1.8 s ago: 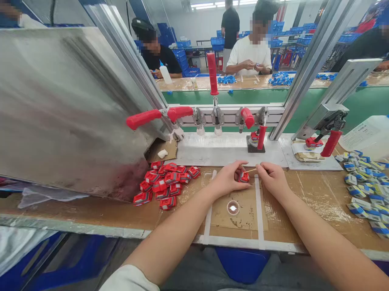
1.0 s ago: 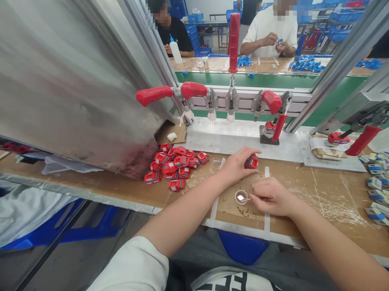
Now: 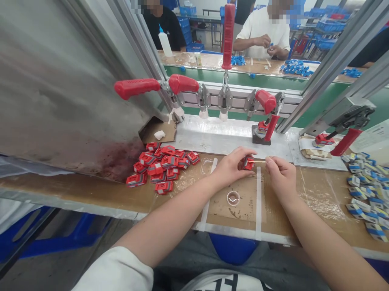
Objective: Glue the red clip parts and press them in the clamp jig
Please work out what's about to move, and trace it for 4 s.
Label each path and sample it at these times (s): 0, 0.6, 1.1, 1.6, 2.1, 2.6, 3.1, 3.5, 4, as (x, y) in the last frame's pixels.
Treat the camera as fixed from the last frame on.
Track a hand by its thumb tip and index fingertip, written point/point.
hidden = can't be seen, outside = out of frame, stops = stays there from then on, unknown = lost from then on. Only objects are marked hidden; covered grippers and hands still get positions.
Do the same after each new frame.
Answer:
red plastic shell: (247, 163) (246, 162) (246, 160) (248, 158) (246, 156) (243, 158) (244, 168) (240, 156) (262, 167)
thin glue stick: (259, 160) (256, 167) (238, 197) stops
blue and cream insert: hidden hidden hidden (357, 168) (305, 172) (257, 152) (251, 160) (239, 152) hidden
left hand: (253, 174)/(256, 155) (250, 171)/(256, 155) (248, 167)/(253, 152) (253, 165)/(253, 152) (252, 165)/(253, 150) (252, 171)/(253, 148) (254, 184)/(256, 156) (250, 167)/(244, 149) (262, 174)/(263, 160)
right hand: (267, 158)/(272, 174) (263, 164)/(274, 177) (241, 198)/(258, 205) (344, 171)/(346, 178) (305, 175)/(300, 168) (258, 162)/(261, 153) (258, 174)/(255, 173) (245, 171)/(240, 153) (270, 168)/(267, 157)

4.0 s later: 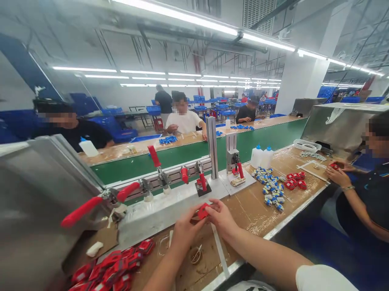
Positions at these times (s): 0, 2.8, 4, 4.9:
red plastic shell: (201, 213) (235, 172) stops
red plastic shell: hidden outside (197, 224) (199, 224)
thin glue stick: (197, 253) (197, 253) (198, 216) hidden
left hand: (206, 218)/(205, 207) outside (206, 227)/(202, 217) (207, 228)/(203, 216)
right hand: (206, 210)/(208, 203) (207, 204)/(210, 209) (202, 209)/(212, 213) unknown

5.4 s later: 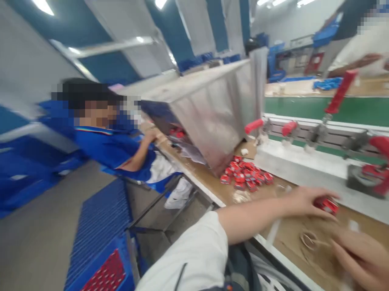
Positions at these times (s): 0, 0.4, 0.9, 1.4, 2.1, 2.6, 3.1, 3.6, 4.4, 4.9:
red plastic shell: (326, 205) (325, 199) (326, 200) (326, 202) (324, 201) (326, 199) (330, 191) (334, 193) (344, 200) (352, 206)
thin glue stick: hidden (312, 230) (343, 208) (339, 205) (343, 207) (312, 230) (309, 228) stops
blue and cream insert: hidden hidden hidden hidden hidden hidden hidden outside (338, 205) (350, 211)
left hand: (336, 222)/(339, 200) (331, 215)/(339, 194) (333, 218)/(339, 197) (333, 218)/(338, 198) (332, 217)/(337, 198) (336, 214)/(332, 193) (345, 203)/(333, 182) (339, 203)/(336, 185) (329, 205)/(348, 203) (338, 215)/(365, 196)
right hand: (324, 240)/(341, 261) (315, 237)/(338, 253) (359, 209)/(369, 231) (352, 206)/(365, 227) (361, 210)/(385, 235) (309, 233)/(327, 244) unknown

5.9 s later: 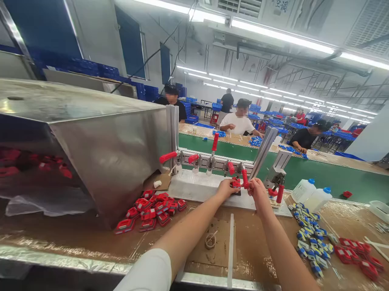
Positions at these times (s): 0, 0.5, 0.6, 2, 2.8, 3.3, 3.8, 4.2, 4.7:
red plastic shell: hidden hidden hidden hidden hidden hidden hidden (183, 204) (201, 209)
left hand: (239, 191)/(238, 185) (237, 188)/(236, 180) (237, 188)/(236, 181) (237, 187)/(238, 177) (236, 187)/(237, 177) (237, 185)/(239, 177) (236, 186)/(237, 179) (187, 209)/(183, 204) (200, 213)/(204, 202)
right hand: (253, 179)/(252, 184) (249, 174)/(250, 174) (249, 174)/(249, 173) (238, 176)/(237, 177) (236, 176)/(236, 181) (237, 176)/(238, 180) (236, 177)/(238, 180) (221, 213)/(228, 220) (211, 235)/(219, 239)

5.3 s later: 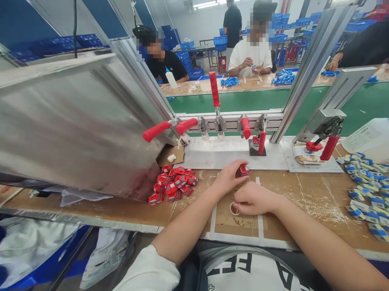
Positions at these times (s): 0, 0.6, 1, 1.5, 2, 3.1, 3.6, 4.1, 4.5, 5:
thin glue stick: (235, 205) (247, 169) (247, 170) (246, 179) (236, 203) (248, 172) (248, 174) (249, 171) (248, 170) (238, 204)
right hand: (236, 204)/(249, 207) (250, 163)/(260, 173) (250, 165)/(259, 174) (248, 174)/(260, 183) (236, 201)/(249, 203) (250, 166)/(260, 175) (251, 167)/(263, 175) (251, 165)/(261, 175) (252, 166)/(262, 175) (236, 201)/(252, 202)

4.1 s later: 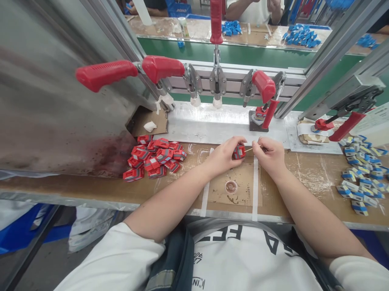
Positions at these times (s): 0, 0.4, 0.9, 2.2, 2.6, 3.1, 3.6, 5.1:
red plastic shell: (239, 151) (239, 152) (239, 149) (242, 149) (240, 148) (245, 152) hidden (318, 122)
thin glue stick: (249, 150) (248, 148) (234, 185) (232, 185) (232, 185) (232, 185) (232, 185) hidden
blue and cream insert: hidden hidden hidden (293, 168) (252, 148) (250, 149) hidden hidden
large red toggle clamp lever: (346, 127) (346, 127) (346, 127) (346, 127) (346, 127) (346, 127) (346, 127) outside
left hand: (241, 159)/(246, 144) (242, 161)/(245, 143) (243, 158)/(243, 141) (246, 158)/(247, 143) (244, 155)/(246, 138) (239, 154)/(252, 142) (295, 171)/(329, 170) (320, 131)/(319, 120)
right hand: (254, 143)/(264, 154) (254, 144)/(265, 155) (233, 183)/(251, 184) (297, 170)/(284, 168) (251, 148)/(248, 148) (248, 153)/(245, 154) (293, 158)/(279, 158) outside

